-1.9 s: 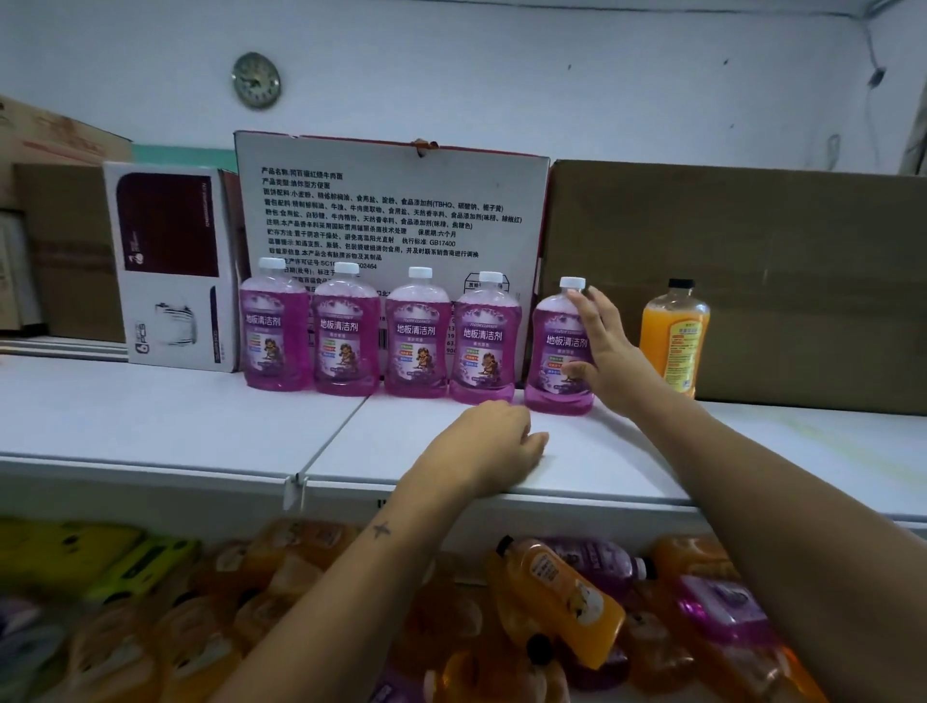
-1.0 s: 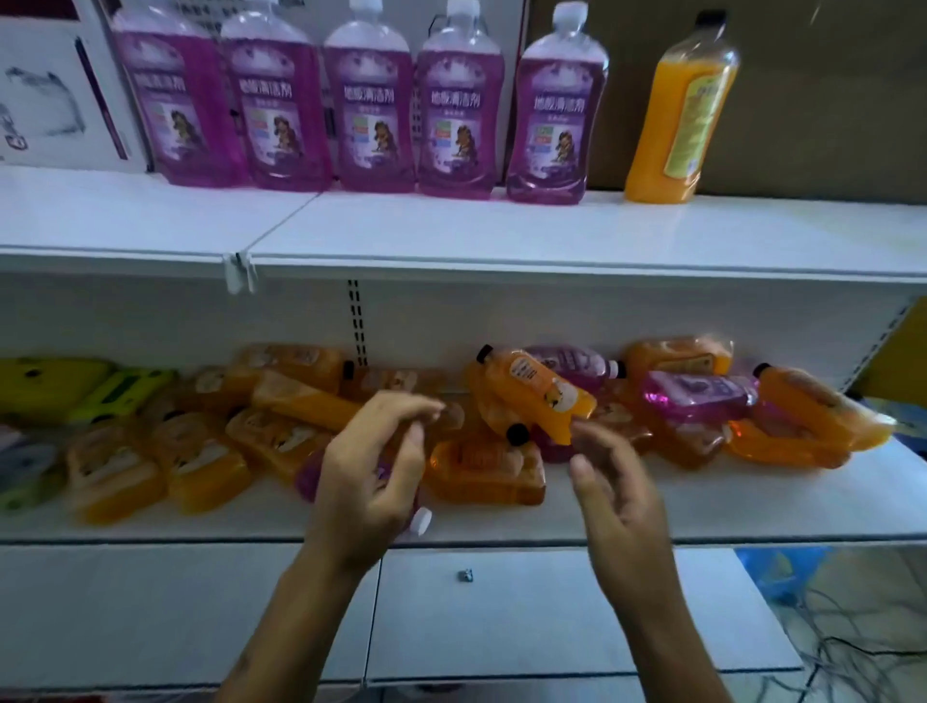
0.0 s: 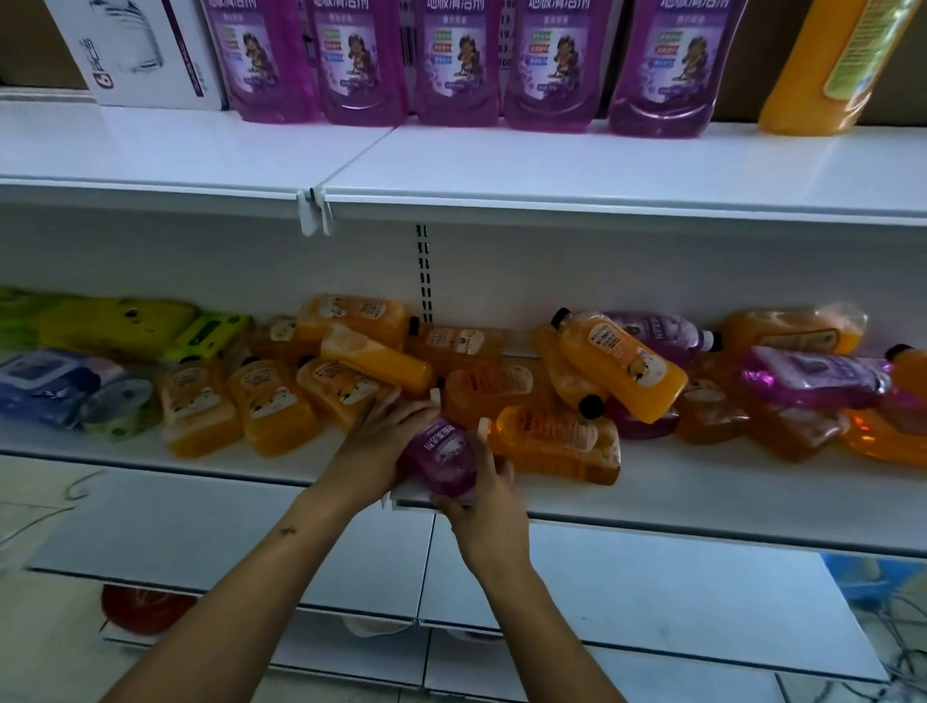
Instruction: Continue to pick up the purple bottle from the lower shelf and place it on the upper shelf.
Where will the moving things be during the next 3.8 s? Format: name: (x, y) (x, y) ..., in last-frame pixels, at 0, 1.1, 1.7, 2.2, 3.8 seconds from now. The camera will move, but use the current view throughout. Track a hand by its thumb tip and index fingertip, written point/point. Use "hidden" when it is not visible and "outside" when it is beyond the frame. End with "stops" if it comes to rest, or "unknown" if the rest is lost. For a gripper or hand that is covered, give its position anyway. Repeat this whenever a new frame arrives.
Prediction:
purple bottle with white cap: (439, 452) (750, 462) (712, 274) (179, 170) (136, 3)
left hand: (430, 461)/(437, 402) (715, 411)/(778, 432) (621, 341)/(613, 249) (256, 287)/(139, 115) (130, 106)/(160, 111)
right hand: (430, 493)/(470, 427) (837, 395)/(820, 268) (638, 262)/(753, 41) (172, 212)/outside (183, 42)/outside

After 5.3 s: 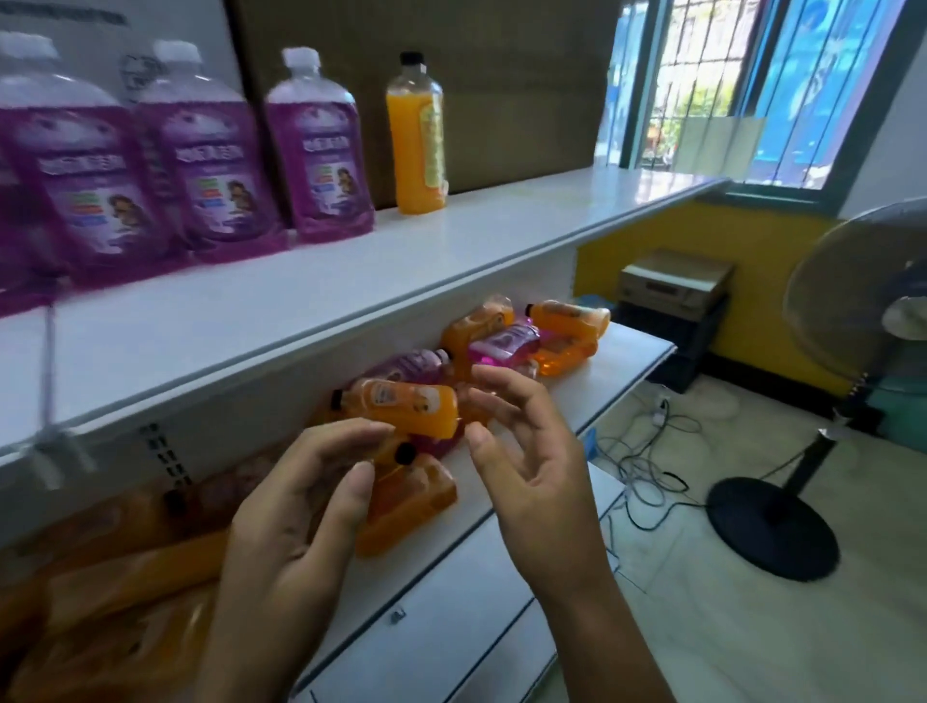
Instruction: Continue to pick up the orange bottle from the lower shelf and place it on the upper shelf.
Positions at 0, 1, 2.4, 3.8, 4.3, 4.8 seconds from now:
orange bottle with black cap: (569, 319) (569, 319) (571, 316) hidden (618, 327) (628, 153)
left hand: (371, 462)/(390, 431) (616, 361)/(618, 353) (609, 298)/(571, 306) unknown
right hand: (469, 429)/(474, 374) (712, 386)/(710, 359) (557, 305)/(545, 300) unknown

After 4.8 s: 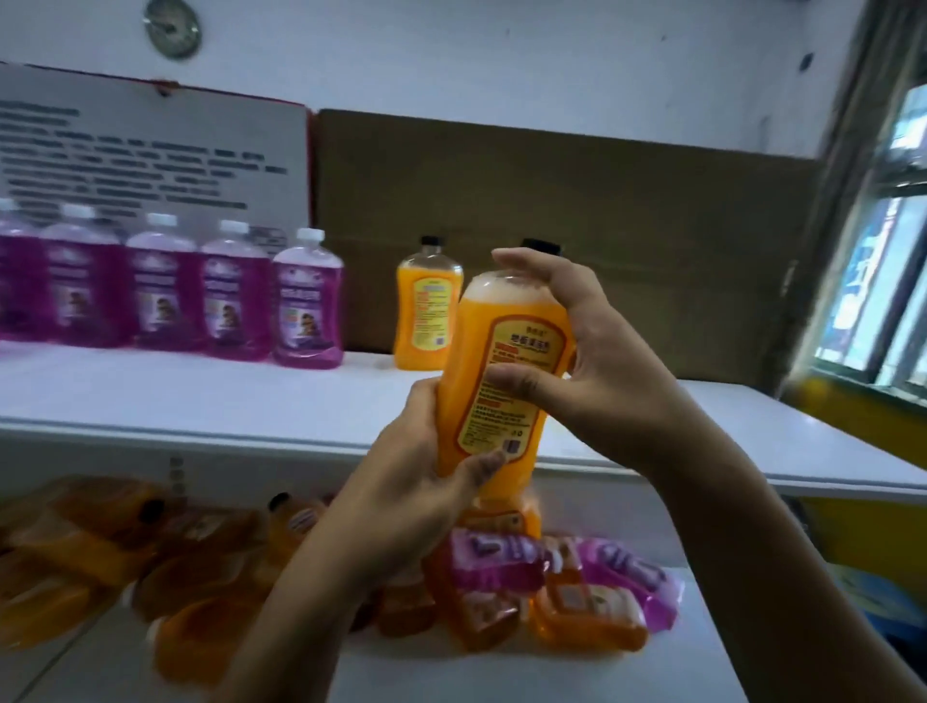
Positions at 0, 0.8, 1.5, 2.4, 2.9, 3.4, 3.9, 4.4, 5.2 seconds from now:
orange bottle with black cap: (500, 377) (518, 340) (508, 320) stops
orange bottle with white cap: (587, 616) (587, 616) (587, 616) (587, 616) (587, 616) (593, 610) (631, 629) (627, 614) (517, 642)
left hand: (512, 448)/(489, 383) (526, 392)/(506, 351) (506, 404)/(492, 409) (496, 384)/(500, 370) (622, 613)/(632, 598) (560, 629)/(577, 568) (628, 606)/(632, 564) (643, 647)/(608, 553) (528, 629)/(534, 566)
right hand: (485, 373)/(495, 259) (525, 353)/(506, 258) (516, 337)/(496, 257) (563, 341)/(570, 267) (708, 619)/(697, 588) (602, 632)/(598, 573) (637, 655)/(646, 642) (655, 649)/(647, 637) (545, 692)/(569, 604)

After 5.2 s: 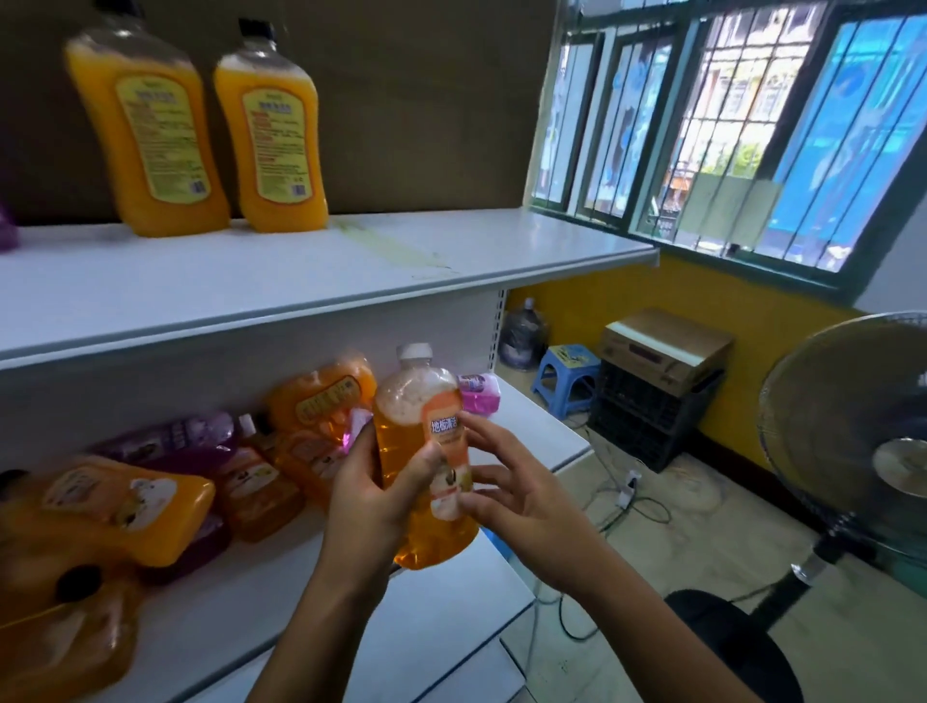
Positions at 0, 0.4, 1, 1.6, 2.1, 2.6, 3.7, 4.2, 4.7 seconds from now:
orange bottle with white cap: (424, 464) (381, 467) hidden hidden hidden hidden hidden hidden hidden
left hand: (436, 446)/(410, 401) (400, 480)/(361, 398) unknown
right hand: (453, 490)/(455, 414) (413, 518)/(420, 374) unknown

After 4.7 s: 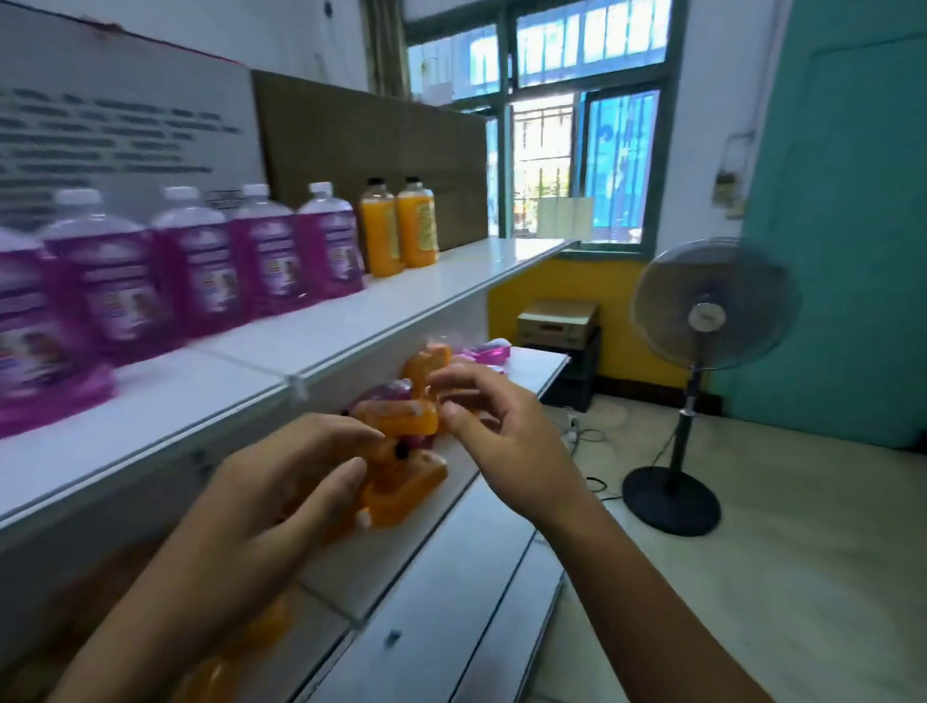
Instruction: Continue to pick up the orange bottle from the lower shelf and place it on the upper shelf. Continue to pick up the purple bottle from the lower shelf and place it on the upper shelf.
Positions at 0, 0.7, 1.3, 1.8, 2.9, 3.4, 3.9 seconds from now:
purple bottle with white cap: (473, 375) (473, 375) (473, 375) (484, 376) (517, 358) (526, 354) (514, 353)
left hand: (379, 472)/(402, 446) (514, 366)/(508, 349) (496, 361)/(481, 349) (484, 384)/(468, 361) (523, 379)/(503, 352) (531, 373)/(520, 345) unknown
right hand: (445, 403)/(428, 380) (566, 376)/(559, 357) (520, 371)/(517, 360) (494, 364)/(495, 365) (518, 344)/(524, 328) (529, 340)/(531, 320) (523, 346)/(514, 322)

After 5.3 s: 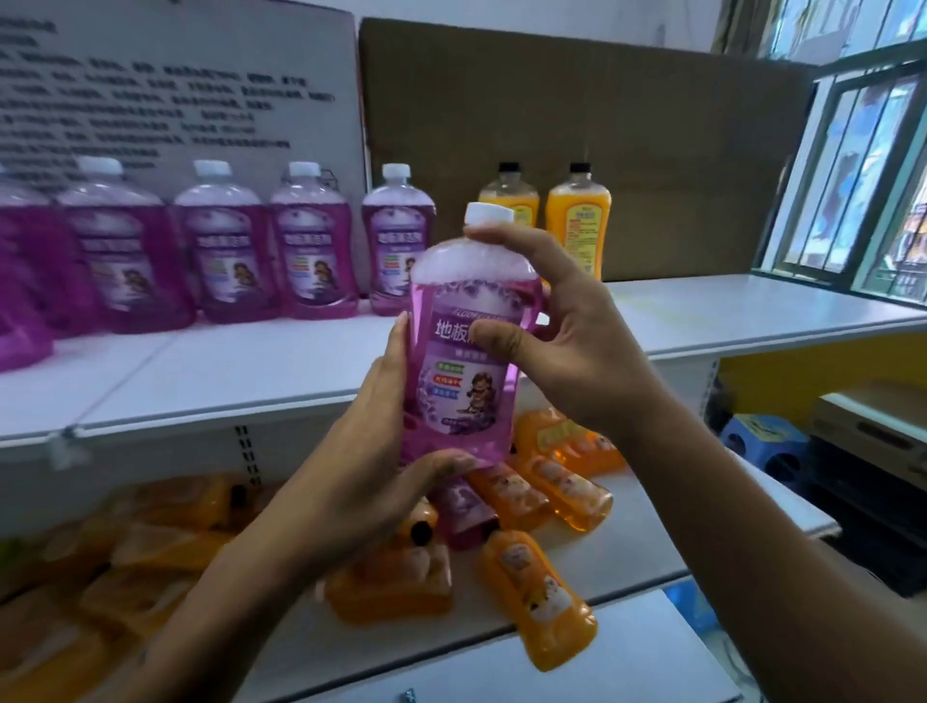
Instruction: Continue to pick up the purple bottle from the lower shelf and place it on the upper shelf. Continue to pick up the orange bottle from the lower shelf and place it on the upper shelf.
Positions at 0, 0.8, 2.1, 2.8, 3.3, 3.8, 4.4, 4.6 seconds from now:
purple bottle with white cap: (466, 348) (200, 276) hidden (227, 265) hidden hidden hidden hidden
orange bottle with black cap: (536, 597) (536, 597) (536, 597) (536, 597) (536, 597) (537, 603) (577, 577) (620, 546)
left hand: (487, 440)/(430, 296) (217, 365)/(188, 260) unknown
right hand: (467, 320)/(473, 236) (179, 250)/(173, 172) unknown

